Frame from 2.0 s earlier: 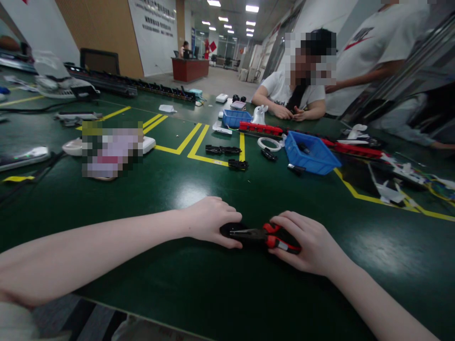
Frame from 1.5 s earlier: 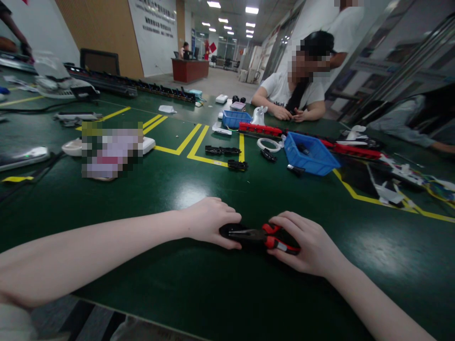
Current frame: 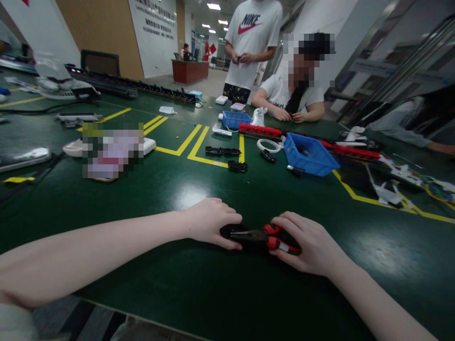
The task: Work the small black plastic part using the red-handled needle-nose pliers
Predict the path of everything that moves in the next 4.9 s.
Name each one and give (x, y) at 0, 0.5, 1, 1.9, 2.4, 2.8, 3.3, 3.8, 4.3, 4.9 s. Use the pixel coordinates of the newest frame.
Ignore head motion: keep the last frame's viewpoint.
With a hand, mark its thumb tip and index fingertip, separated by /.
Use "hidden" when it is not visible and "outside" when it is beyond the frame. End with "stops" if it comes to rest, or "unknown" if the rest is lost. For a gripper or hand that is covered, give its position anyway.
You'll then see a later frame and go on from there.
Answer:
red-handled needle-nose pliers: (267, 237) (265, 238) (266, 237) (268, 235) (267, 236) (266, 235) (279, 235) (288, 222) (288, 215) (280, 219)
left hand: (240, 250)/(231, 229) (240, 248)/(231, 229) (240, 247)/(231, 228) (239, 247)/(230, 226) (240, 245)/(230, 225) (241, 246)/(231, 224) (242, 246)/(230, 222) (236, 249)/(222, 224) (239, 260)/(248, 208) (223, 241)/(251, 212)
right hand: (273, 246)/(271, 223) (269, 246)/(269, 225) (272, 246)/(271, 223) (277, 241)/(274, 222) (278, 240)/(275, 224) (273, 243)/(273, 223) (288, 237)/(293, 214) (299, 225)/(299, 204) (295, 226)/(295, 206) (284, 231)/(285, 213)

